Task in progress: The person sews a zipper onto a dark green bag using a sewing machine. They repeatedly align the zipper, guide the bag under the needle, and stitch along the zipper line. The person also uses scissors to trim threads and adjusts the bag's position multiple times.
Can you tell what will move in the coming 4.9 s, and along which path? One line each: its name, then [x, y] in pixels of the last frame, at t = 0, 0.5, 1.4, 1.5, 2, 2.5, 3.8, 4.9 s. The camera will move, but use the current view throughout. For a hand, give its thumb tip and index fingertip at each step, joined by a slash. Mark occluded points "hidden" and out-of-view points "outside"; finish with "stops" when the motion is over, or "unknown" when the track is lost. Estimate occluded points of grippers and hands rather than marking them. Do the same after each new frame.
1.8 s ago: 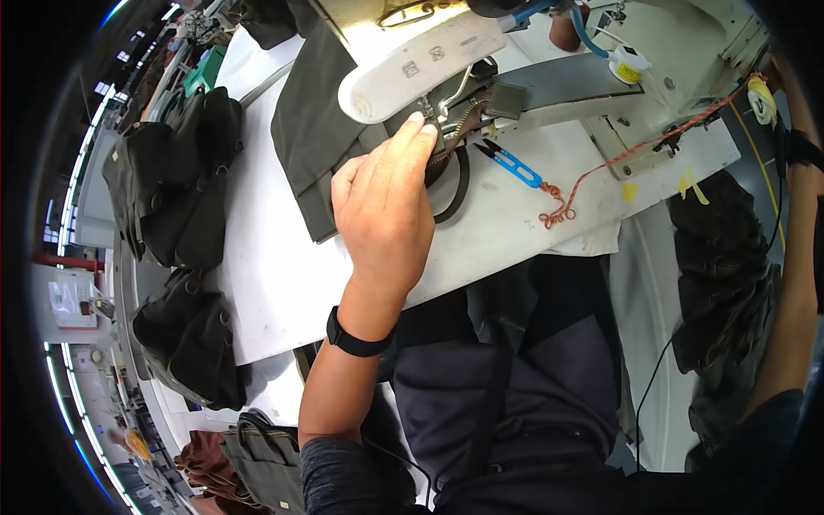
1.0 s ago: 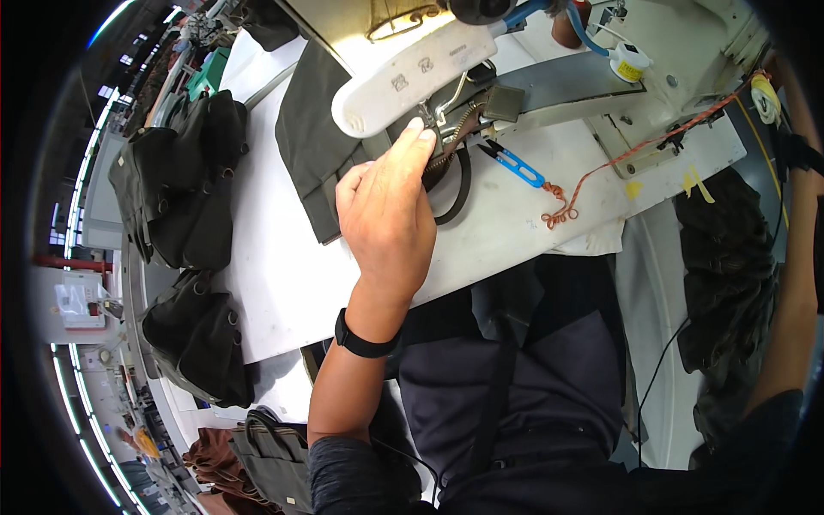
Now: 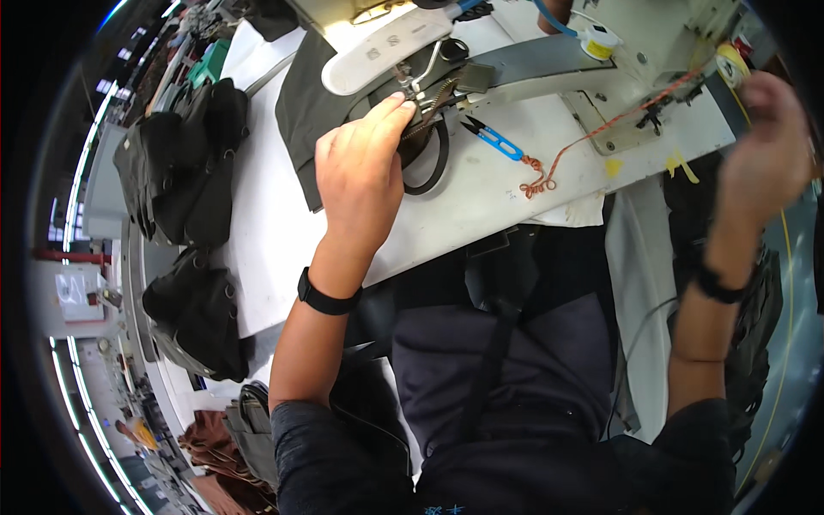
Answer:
dark green zippered bag with handles: [315, 116] [318, 132] [334, 133] [330, 136] [324, 131] [318, 132] [313, 119] [317, 121]
metal sewing machine edge guide arm: [435, 88] [446, 56] [447, 63] [447, 63] [447, 63] [447, 63] [448, 65] [447, 57]
left hand: [378, 150]/[404, 112] [376, 154]/[404, 114] [380, 154]/[403, 124] [381, 155]/[404, 124] [391, 154]/[405, 123] [389, 144]/[406, 120] [405, 131]/[411, 119] [400, 124]/[404, 115]
right hand: [713, 70]/[698, 47] [424, 82]/[448, 82] [422, 125]/[421, 137] [420, 124]/[422, 134] [418, 122]/[424, 134] [427, 113]/[421, 124] [429, 98]/[435, 97] [427, 80]/[426, 95]

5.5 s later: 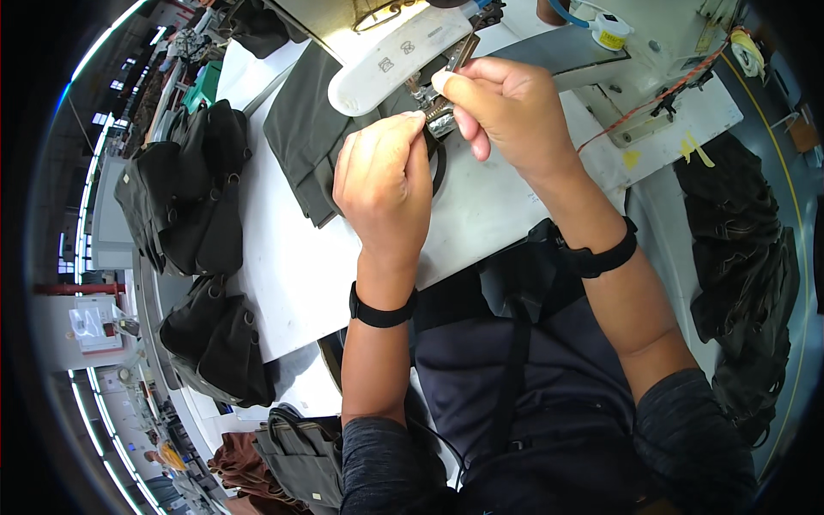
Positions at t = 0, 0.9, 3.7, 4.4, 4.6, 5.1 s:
dark green zippered bag with handles: [322, 139] [322, 132] [393, 160] [356, 163] [359, 172] [380, 247]
left hand: [413, 127]/[418, 120] [389, 151]/[410, 119] [387, 143]/[407, 115] [399, 81]/[418, 58] [406, 78]/[404, 73] [398, 119]/[397, 116]
right hand: [442, 82]/[438, 97] [629, 82]/[597, 55] unknown

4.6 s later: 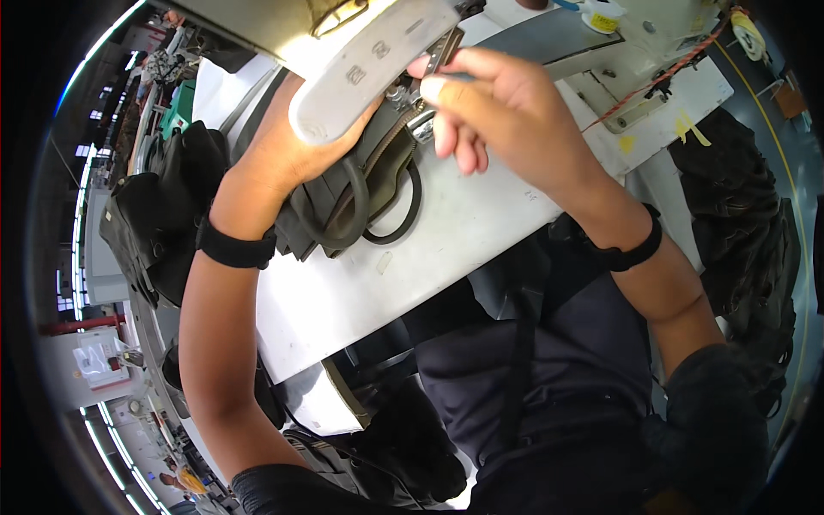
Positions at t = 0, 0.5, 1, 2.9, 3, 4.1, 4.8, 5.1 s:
dark green zippered bag with handles: [341, 187] [372, 264] [401, 265] [411, 262] [410, 256] [428, 275] [415, 267] [414, 267]
left hand: [382, 80]/[380, 75] [378, 126]/[377, 122] [368, 137]/[362, 134] [377, 108]/[384, 112] [374, 103]/[380, 100] [374, 175]/[349, 147] [490, 302]/[502, 301] [493, 302]/[503, 299]
right hand: [429, 87]/[418, 94] [423, 82]/[417, 89] [487, 113]/[467, 115] [454, 192]/[477, 219] [451, 187]/[477, 217] [527, 266]/[539, 284] [511, 267]/[509, 298] [505, 283]/[513, 306]

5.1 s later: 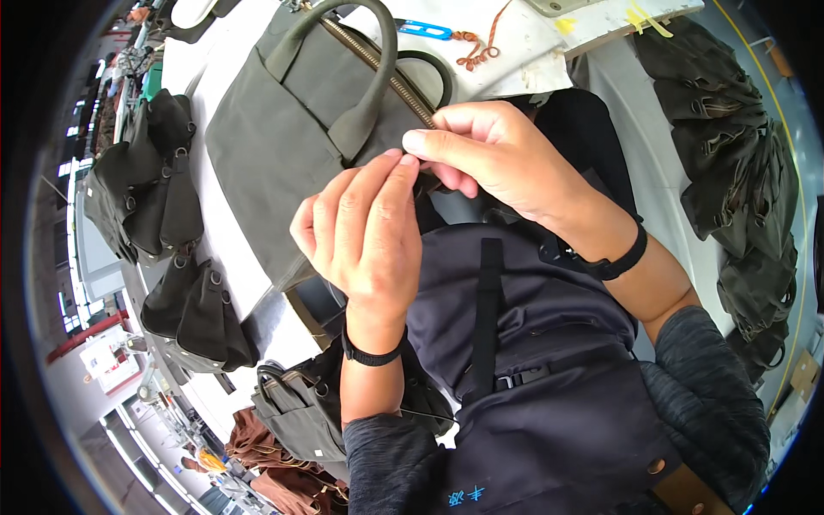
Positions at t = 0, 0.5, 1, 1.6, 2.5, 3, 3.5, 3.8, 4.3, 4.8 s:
dark green zippered bag with handles: [309, 135] [305, 133] [252, 150] [297, 103] [288, 87] [277, 79] [263, 72] [256, 76] [230, 81] [228, 88]
left hand: [405, 171]/[407, 160] [410, 182]/[411, 163] [383, 108]/[387, 44] [433, 180]/[353, 94] [435, 165]/[350, 89] [410, 129]/[326, 58] unknown
right hand: [406, 141]/[428, 173] [408, 139]/[428, 173] [410, 143]/[445, 179] [404, 148]/[440, 195] [397, 131]/[435, 172] [376, 88]/[408, 132] [357, 68]/[388, 108] [354, 62]/[385, 102] [323, 35]/[350, 67] [315, 20]/[325, 47]

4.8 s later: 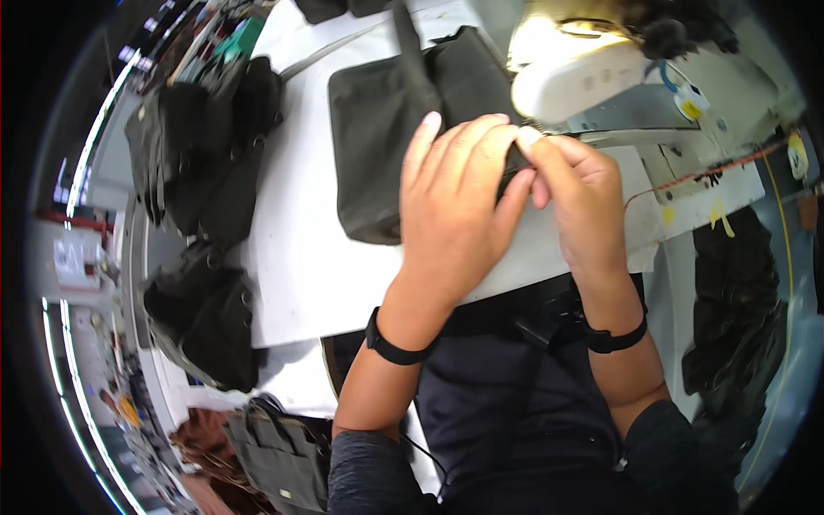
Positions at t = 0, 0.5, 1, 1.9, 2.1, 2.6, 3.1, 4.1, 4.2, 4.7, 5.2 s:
dark green zippered bag with handles: [393, 135] [409, 130] [403, 124] [397, 126] [395, 130] [400, 130] [398, 134] [417, 122] [411, 122] [421, 120] [435, 137]
left hand: [520, 176]/[512, 132] [494, 166]/[513, 142] [497, 154]/[513, 141] [495, 136]/[503, 127] [496, 139]/[507, 128] [498, 134]/[507, 126] [495, 131]/[504, 123] [493, 127]/[504, 121] [492, 129]/[503, 120] [490, 125]/[502, 116] [450, 161]/[440, 126]
right hand: [526, 134]/[518, 168] [547, 144]/[535, 174] [539, 140]/[523, 160] [553, 100]/[537, 117] [543, 100]/[533, 122] [545, 101]/[539, 131] [544, 100]/[535, 123] [549, 94]/[545, 123] [550, 97]/[546, 125] [554, 92]/[546, 125] [545, 91]/[541, 121]

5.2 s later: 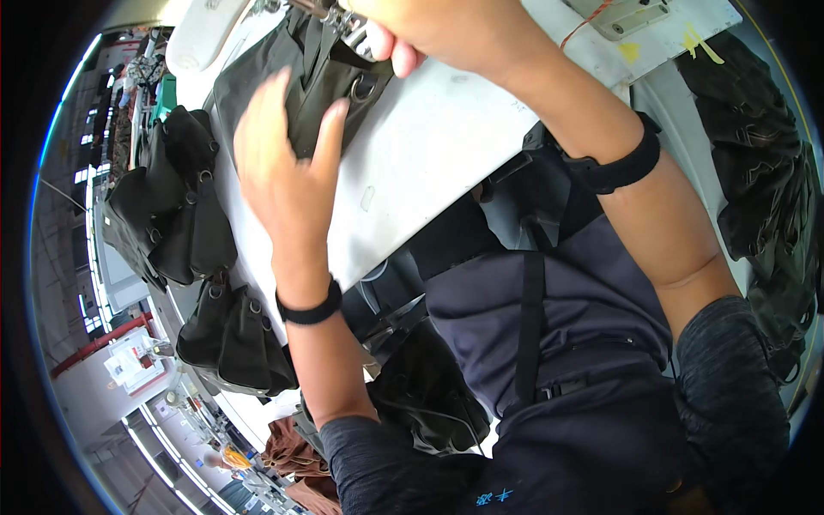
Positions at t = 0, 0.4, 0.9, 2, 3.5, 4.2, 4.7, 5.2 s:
dark green zippered bag with handles: [296, 97] [325, 162] [397, 196] [392, 199] [416, 160] [407, 162] stops
left hand: [325, 107]/[293, 85] [368, 219]/[336, 228] [340, 64]/[338, 76] [336, 65]/[330, 82] [366, 55]/[347, 70] [370, 58]/[353, 60] [365, 51]/[346, 61] [363, 50]/[347, 36]
right hand: outside/[364, 20] outside/[370, 22] [358, 4]/[371, 32] [390, 72]/[372, 84] [403, 22]/outside [398, 18]/[395, 9] [395, 6]/[403, 3] [396, 4]/outside

